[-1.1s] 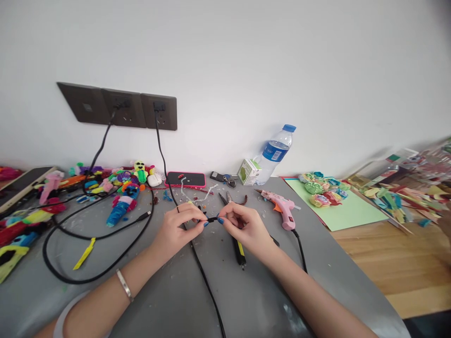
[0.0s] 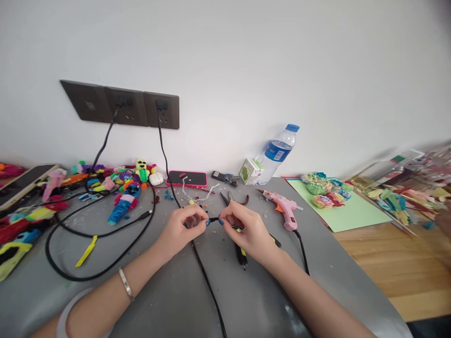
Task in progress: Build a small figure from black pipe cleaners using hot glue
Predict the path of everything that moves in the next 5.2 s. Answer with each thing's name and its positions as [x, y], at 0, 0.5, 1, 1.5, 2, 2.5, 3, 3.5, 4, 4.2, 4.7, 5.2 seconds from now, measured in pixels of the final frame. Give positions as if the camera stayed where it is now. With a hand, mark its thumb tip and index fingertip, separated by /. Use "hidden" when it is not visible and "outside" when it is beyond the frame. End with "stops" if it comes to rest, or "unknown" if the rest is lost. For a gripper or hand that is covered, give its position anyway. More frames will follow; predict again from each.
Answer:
short black pipe cleaner piece: [214, 220] [213, 221] [212, 220] [213, 219] [214, 222] [215, 221] [215, 221] [215, 222] [216, 225] [215, 225] [216, 227] [216, 231]
left hand: [203, 221]/[206, 225] [204, 222]/[207, 226] [204, 223]/[204, 226] [206, 219]/[205, 222] [207, 222]/[208, 224] [204, 219]/[211, 227] [205, 221]/[211, 223] [205, 220]/[211, 224] [204, 223]/[211, 227] [205, 223]/[211, 227] [205, 226]/[213, 229] [207, 230]/[214, 233]
right hand: [228, 219]/[223, 223] [225, 220]/[220, 223] [225, 221]/[221, 225] [224, 222]/[222, 225] [221, 222]/[223, 224] [221, 223]/[224, 225] [219, 221]/[223, 224] [219, 222]/[223, 225] [222, 222]/[223, 226] stops

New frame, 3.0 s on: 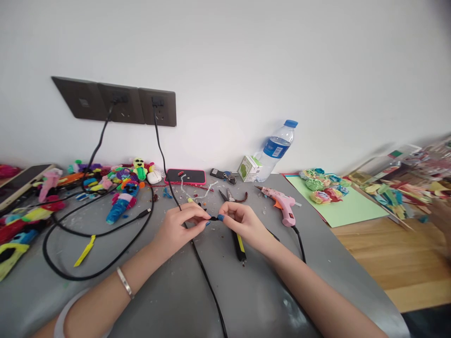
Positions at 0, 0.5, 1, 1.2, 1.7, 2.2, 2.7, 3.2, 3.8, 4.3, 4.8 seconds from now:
short black pipe cleaner piece: [214, 219] [214, 220] [214, 222] [214, 222] [215, 225] [215, 228] [215, 230] [215, 226] [214, 221] stops
left hand: [203, 218]/[210, 221] [203, 218]/[210, 222] [203, 221]/[210, 225] [204, 221]/[210, 225] [204, 224]/[211, 227] [205, 227]/[213, 230] [206, 228]/[213, 232] [205, 224]/[212, 227] [202, 219]/[209, 223] stops

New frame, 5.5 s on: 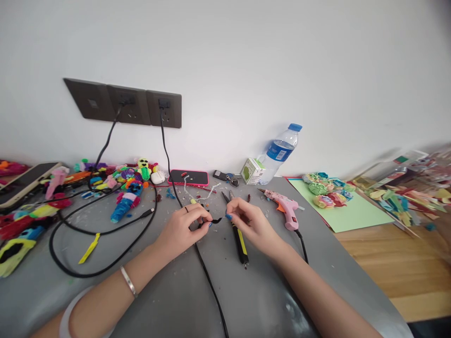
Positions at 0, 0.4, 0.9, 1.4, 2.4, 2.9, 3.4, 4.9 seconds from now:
right hand: [230, 213]/[229, 216] [244, 199]/[251, 214] [224, 219]/[220, 219] [224, 218]/[223, 218] [224, 218]/[224, 223] [225, 218]/[224, 224] [225, 218]/[224, 224] [219, 219]/[224, 222]

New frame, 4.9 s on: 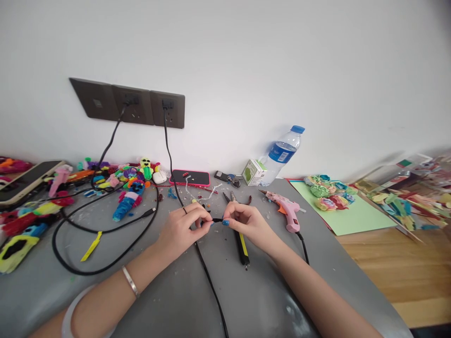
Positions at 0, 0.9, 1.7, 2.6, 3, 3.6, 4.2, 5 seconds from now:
left hand: [207, 218]/[210, 224] [209, 222]/[209, 228] [211, 222]/[210, 230] [207, 220]/[207, 230] [209, 223]/[207, 235] [210, 224]/[210, 230] [211, 221]/[214, 219] [209, 218]/[212, 222]
right hand: [220, 219]/[225, 223] [218, 227]/[225, 229] [214, 228]/[224, 232] [217, 224]/[217, 225] [216, 229]/[212, 228] [217, 229]/[217, 224] [217, 226]/[218, 222] [218, 222]/[220, 219]

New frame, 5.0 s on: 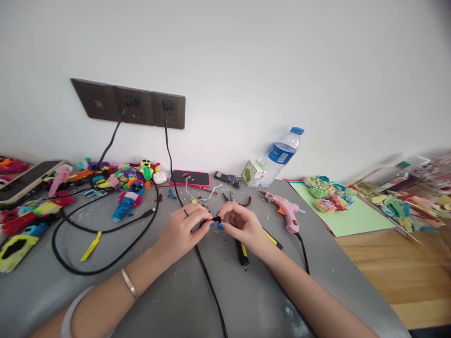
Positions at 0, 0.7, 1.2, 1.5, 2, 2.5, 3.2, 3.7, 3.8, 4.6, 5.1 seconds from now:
short black pipe cleaner piece: [216, 220] [218, 222] [219, 223] [219, 223] [217, 222] [219, 223] [217, 221] [218, 225] [218, 226] stops
left hand: [208, 218]/[211, 223] [209, 222]/[213, 227] [211, 224]/[214, 228] [210, 223]/[215, 226] [209, 221]/[214, 225] [210, 224]/[216, 227] [209, 220]/[214, 225] [211, 224]/[214, 230] [210, 224]/[214, 230] [212, 227]/[216, 232] [212, 228]/[215, 232]
right hand: [217, 223]/[219, 220] [218, 223]/[222, 222] [218, 224]/[222, 224] [218, 225]/[222, 224] [220, 221]/[222, 223] [221, 223]/[223, 225] [221, 222]/[222, 224] [221, 223]/[222, 227] [221, 224]/[222, 227] [224, 231]/[223, 229] [224, 231]/[223, 229]

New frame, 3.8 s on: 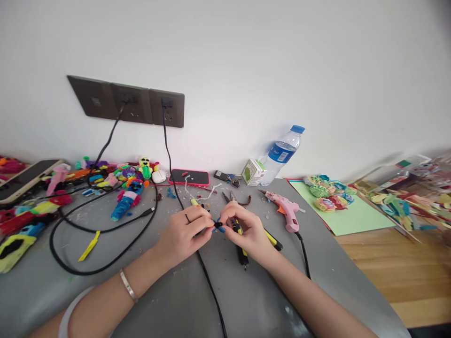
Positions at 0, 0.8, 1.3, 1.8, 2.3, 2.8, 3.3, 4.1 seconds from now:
short black pipe cleaner piece: [218, 225] [220, 227] [220, 228] [212, 216] [206, 206] [203, 202] [201, 198] [199, 200]
yellow and black pliers: [239, 229] [239, 229] [239, 229] [239, 229] [241, 218] [250, 209] [253, 197] [236, 214]
left hand: [210, 223]/[213, 230] [211, 226]/[215, 232] [212, 227]/[215, 232] [204, 217]/[208, 224] [198, 208]/[202, 212] [196, 206]/[199, 208] [196, 203]/[197, 205] [191, 201]/[196, 204]
right hand: [221, 223]/[221, 227] [223, 231]/[222, 229] [224, 231]/[223, 228] [229, 220]/[226, 208] [235, 227]/[244, 217] [250, 214]/[248, 200] [245, 209]/[240, 196] [240, 225]/[236, 213]

